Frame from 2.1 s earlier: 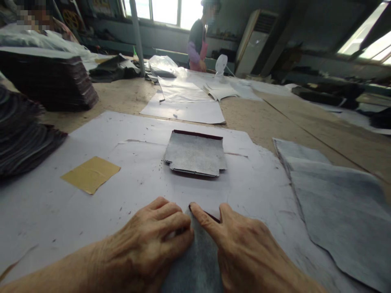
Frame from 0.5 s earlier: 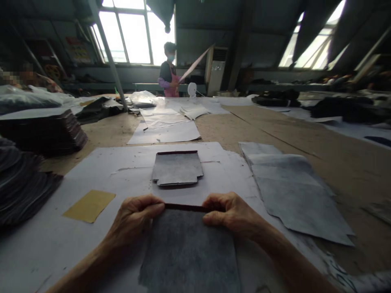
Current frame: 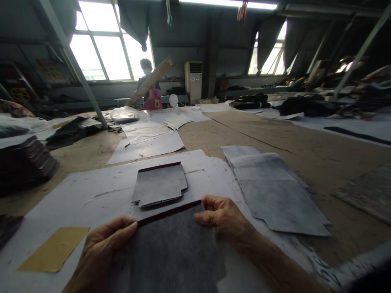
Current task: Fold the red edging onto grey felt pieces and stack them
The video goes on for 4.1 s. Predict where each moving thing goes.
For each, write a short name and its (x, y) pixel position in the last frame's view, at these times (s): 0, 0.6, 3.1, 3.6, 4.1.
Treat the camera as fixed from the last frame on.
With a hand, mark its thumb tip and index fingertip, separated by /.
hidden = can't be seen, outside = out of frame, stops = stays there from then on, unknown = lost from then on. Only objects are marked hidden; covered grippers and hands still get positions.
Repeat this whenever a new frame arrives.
grey felt piece with red edging: (176, 254) (178, 250) (147, 246) (157, 265) (177, 228)
right hand: (195, 217)/(196, 214) (196, 206)/(197, 209) unknown

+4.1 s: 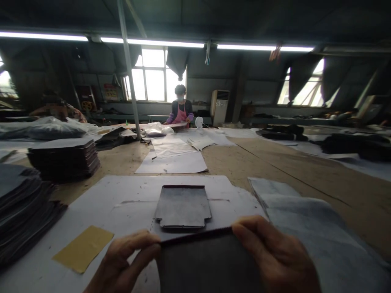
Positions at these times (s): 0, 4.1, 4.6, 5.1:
grey felt piece with red edging: (208, 270) (184, 206) stops
grey felt piece with red edging: (321, 238) hidden hidden outside

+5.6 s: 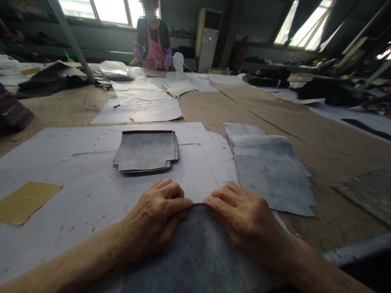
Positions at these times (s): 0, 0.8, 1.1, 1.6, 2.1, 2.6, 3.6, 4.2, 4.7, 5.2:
grey felt piece with red edging: (189, 256) (190, 258) (194, 253) (181, 257) (171, 257) (160, 247) (150, 246) (147, 247) (146, 251) (152, 254)
left hand: (183, 206)/(196, 209) (176, 213)/(190, 220) (178, 210)/(196, 216) (168, 208)/(188, 209) (154, 210)/(174, 210) (134, 209)/(154, 210) (121, 234)/(144, 225) (120, 242)/(145, 224) (120, 240)/(145, 224) (127, 245)/(146, 230)
right hand: (214, 207)/(204, 206) (230, 222)/(214, 214) (239, 204)/(236, 202) (207, 215)/(191, 215) (195, 222)/(178, 207) (179, 215)/(169, 210) (167, 213)/(152, 203) (165, 213)/(143, 203) (168, 210)/(141, 198) (169, 209)/(154, 200)

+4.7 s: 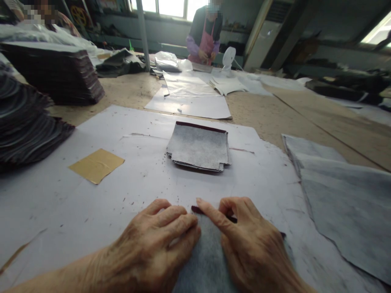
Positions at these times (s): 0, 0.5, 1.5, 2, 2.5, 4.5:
grey felt piece with red edging: (213, 267) (215, 271) outside (226, 242) (221, 197) (214, 149)
grey felt piece with red edging: (353, 220) (353, 220) (353, 220) (353, 220) (353, 220) (346, 212)
left hand: (186, 242)/(207, 232) (186, 247)/(204, 238) (181, 235)/(200, 236) (177, 212)/(188, 217) unknown
right hand: (228, 224)/(203, 200) (230, 224)/(212, 206) (231, 256)/(211, 243) (281, 231)/(273, 241) (287, 169)/(287, 187) outside/(352, 262)

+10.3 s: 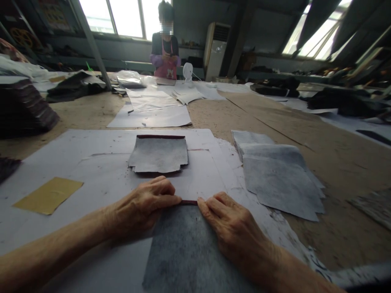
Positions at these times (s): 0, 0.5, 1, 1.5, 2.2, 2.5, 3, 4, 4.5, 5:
grey felt piece with red edging: (186, 252) (182, 249) (178, 240) (176, 238) (179, 242) (179, 248) (174, 221) (159, 154) stops
left hand: (167, 199)/(184, 203) (166, 206)/(183, 207) (146, 206)/(167, 205) (143, 233)/(165, 218) (145, 229)/(167, 221) (146, 212)/(163, 198) (142, 210)/(147, 216) (145, 134)/(147, 136) unknown
right hand: (211, 215)/(197, 207) (205, 214)/(188, 204) (193, 211)/(173, 199) (194, 214)/(164, 197) (195, 198)/(175, 191) (197, 207)/(190, 205) (205, 208)/(202, 214) (178, 134)/(181, 135) (217, 161)/(213, 156) (288, 217)/(266, 202)

